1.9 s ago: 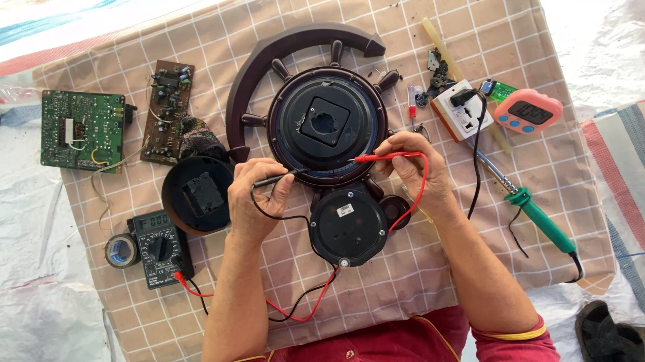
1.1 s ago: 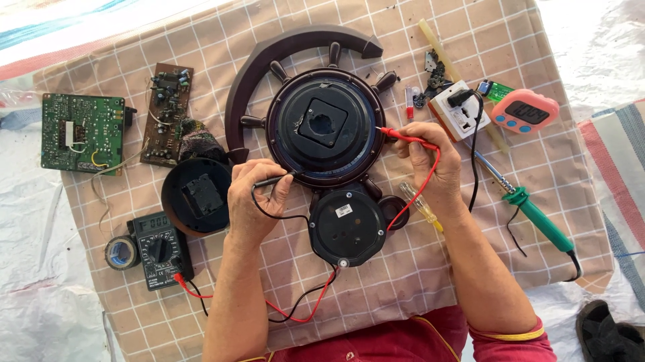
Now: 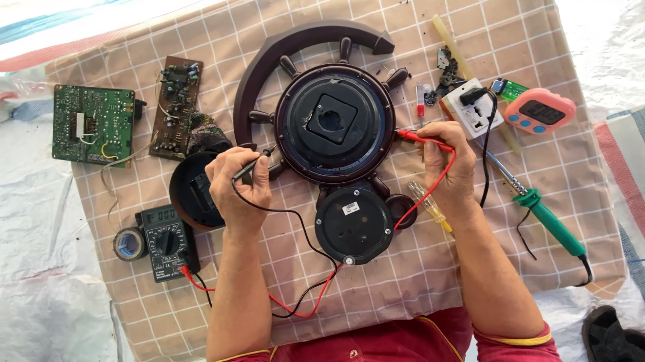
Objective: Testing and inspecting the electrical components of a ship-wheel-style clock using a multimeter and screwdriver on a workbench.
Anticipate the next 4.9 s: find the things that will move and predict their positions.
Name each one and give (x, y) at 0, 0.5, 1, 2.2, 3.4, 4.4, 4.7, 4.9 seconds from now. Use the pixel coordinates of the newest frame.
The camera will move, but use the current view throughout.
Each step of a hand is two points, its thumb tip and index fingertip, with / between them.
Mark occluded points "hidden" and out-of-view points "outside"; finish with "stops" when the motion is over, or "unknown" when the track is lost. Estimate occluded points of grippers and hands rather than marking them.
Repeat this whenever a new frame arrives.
red multimeter probe: (411, 137) (411, 136) (412, 136) (411, 142) (399, 161) (429, 213) (382, 181) (383, 191)
black multimeter probe: (250, 167) (257, 166) (259, 166) (258, 164) (263, 167) (263, 170) (235, 183) (283, 199)
left hand: (266, 154)/(260, 158) (272, 154)/(266, 160) (272, 154)/(267, 161) (272, 153)/(267, 158) (274, 155)/(271, 159) (274, 155)/(270, 160) (261, 167)/(260, 177) (311, 198)/(304, 201)
right hand: (428, 136)/(422, 133) (429, 138)/(422, 134) (428, 136)/(420, 131) (425, 145)/(417, 137) (416, 150)/(408, 146) (427, 192)/(408, 187) (409, 172)/(394, 165) (397, 176)/(384, 168)

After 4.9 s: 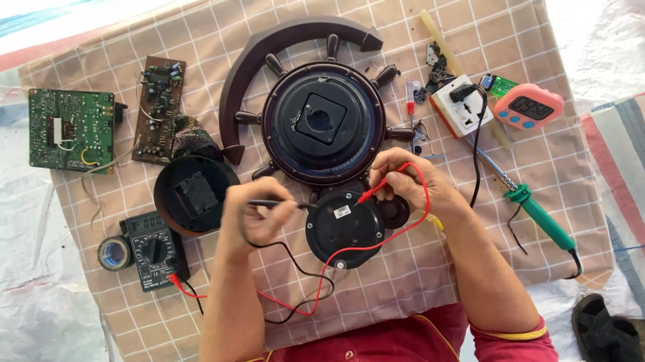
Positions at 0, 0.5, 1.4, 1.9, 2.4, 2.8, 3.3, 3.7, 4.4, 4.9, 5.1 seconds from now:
red multimeter probe: (373, 191) (370, 182) (374, 191) (356, 201) (216, 275) (214, 284) stops
black multimeter probe: (270, 203) (296, 197) (304, 189) (265, 245) (169, 313) (185, 284) stops
left hand: (299, 201)/(292, 204) (317, 196)/(313, 192) (317, 199)/(312, 198) (255, 263)/(251, 255) (127, 325)/(138, 317) (145, 317)/(149, 301) (150, 254)/(138, 252) (156, 247)/(149, 252) (146, 250)/(135, 245) (321, 337)/(320, 319) (316, 324)/(300, 291)
right hand: (387, 176)/(373, 168) (386, 166)/(374, 157) (387, 175)/(380, 169) (383, 189)/(376, 180) (269, 289)/(229, 310) (203, 291)/(189, 290) (188, 289)/(171, 290) (175, 293)/(158, 293) (198, 301)/(159, 303) (398, 320)/(390, 313) (416, 303)/(406, 300)

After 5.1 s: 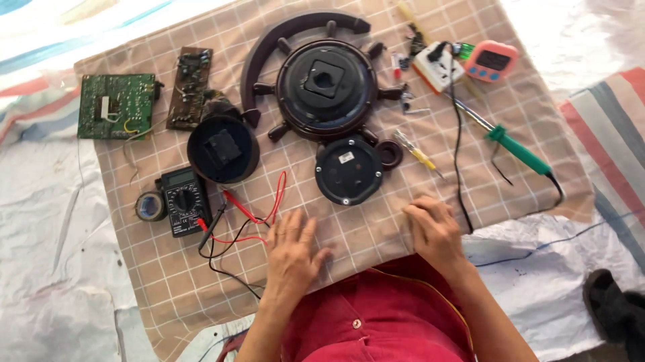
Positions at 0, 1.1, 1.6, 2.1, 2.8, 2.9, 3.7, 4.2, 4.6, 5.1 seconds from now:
yellow and clear screwdriver: (416, 152) (416, 152) (411, 142) (410, 116) (381, 128) (381, 132) (382, 127) (378, 127) (370, 124) (361, 124)
left hand: (329, 250)/(314, 218) (319, 249)/(307, 221) (326, 184)/(324, 163) (327, 147)/(321, 137) (320, 155)/(312, 137) (325, 165)/(312, 137) (327, 164)/(322, 140) (317, 152)/(313, 134) (387, 138)/(380, 93) (365, 114)/(372, 92)
right hand: (415, 213)/(405, 209) (414, 217)/(403, 214) (412, 152)/(414, 131) (402, 117)/(397, 104) (363, 126)/(376, 122) (363, 132)/(375, 126) (366, 124)/(376, 119) (361, 123)/(372, 120) (362, 129)/(367, 122) (363, 128)/(358, 122)

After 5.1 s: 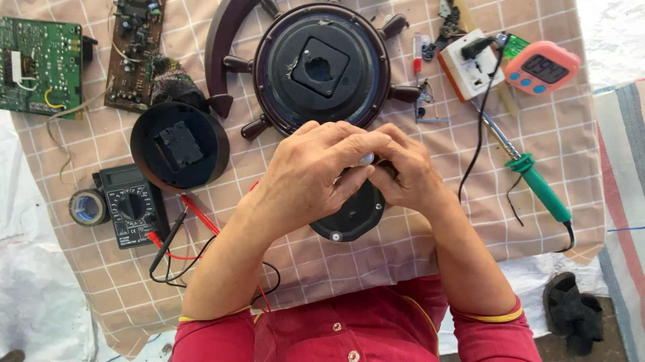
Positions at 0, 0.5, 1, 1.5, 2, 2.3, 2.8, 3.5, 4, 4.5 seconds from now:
left hand: (374, 165)/(391, 141) (361, 157)/(374, 142) (361, 167)/(375, 153) (366, 176)/(373, 169) (383, 174)/(395, 163) (379, 180)/(403, 162) (386, 185)/(400, 161) (368, 166)/(394, 163) (370, 172)/(393, 160) (378, 182)/(398, 166)
right hand: (367, 165)/(361, 151) (390, 177)/(374, 160) (391, 199)/(382, 153) (352, 173)/(355, 163) (349, 180)/(350, 161) (363, 172)/(353, 161) (370, 183)/(356, 162) (367, 169)/(359, 166) (356, 173)/(344, 159) (355, 172)/(349, 153)

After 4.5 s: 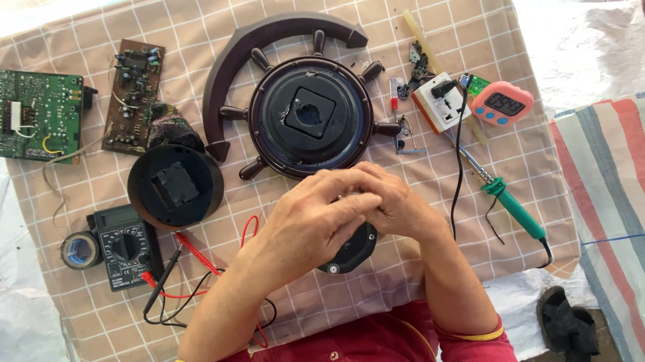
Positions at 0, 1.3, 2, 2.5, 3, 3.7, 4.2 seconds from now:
yellow and clear screwdriver: hidden hidden hidden hidden hidden (380, 207) (395, 246)
left hand: (368, 213)/(385, 198) (357, 206)/(380, 204) (363, 206)/(373, 196) (365, 205)/(377, 194) (356, 203)/(376, 204) (376, 225)/(383, 188) (384, 260)/(396, 230)
right hand: (346, 204)/(340, 186) (346, 204)/(340, 190) (355, 196)/(348, 191) (348, 204)/(348, 193) (352, 202)/(340, 191) (368, 211)/(362, 200) (386, 249)/(384, 234)

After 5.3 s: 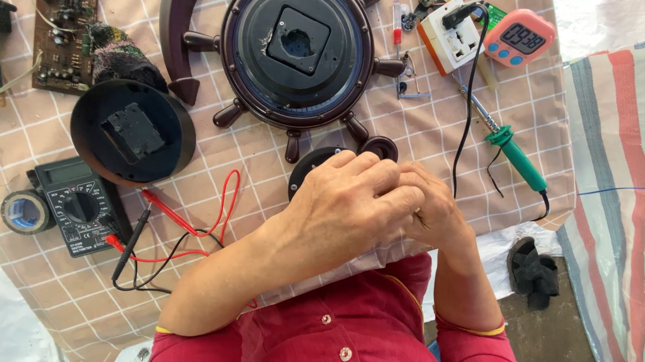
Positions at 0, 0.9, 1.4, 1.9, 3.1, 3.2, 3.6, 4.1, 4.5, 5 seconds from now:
yellow and clear screwdriver: (415, 209) (403, 203) hidden hidden (429, 201) (403, 196) (310, 181) (300, 181) (308, 179) (315, 179)
left hand: (405, 191)/(404, 202) (407, 199)/(409, 215) (412, 213)/(428, 209) (417, 213)/(426, 211) (399, 200)/(434, 190) (385, 190)/(422, 175) (297, 187)/(315, 165) (282, 196)/(291, 174) (296, 194)/(309, 178) (303, 192)/(317, 178)
right hand: (391, 197)/(384, 184) (383, 196)/(381, 183) (369, 176)/(367, 167) (384, 194)/(381, 184) (413, 200)/(409, 184) (421, 195)/(416, 181) (414, 191)/(406, 192) (405, 187)/(400, 192) stops

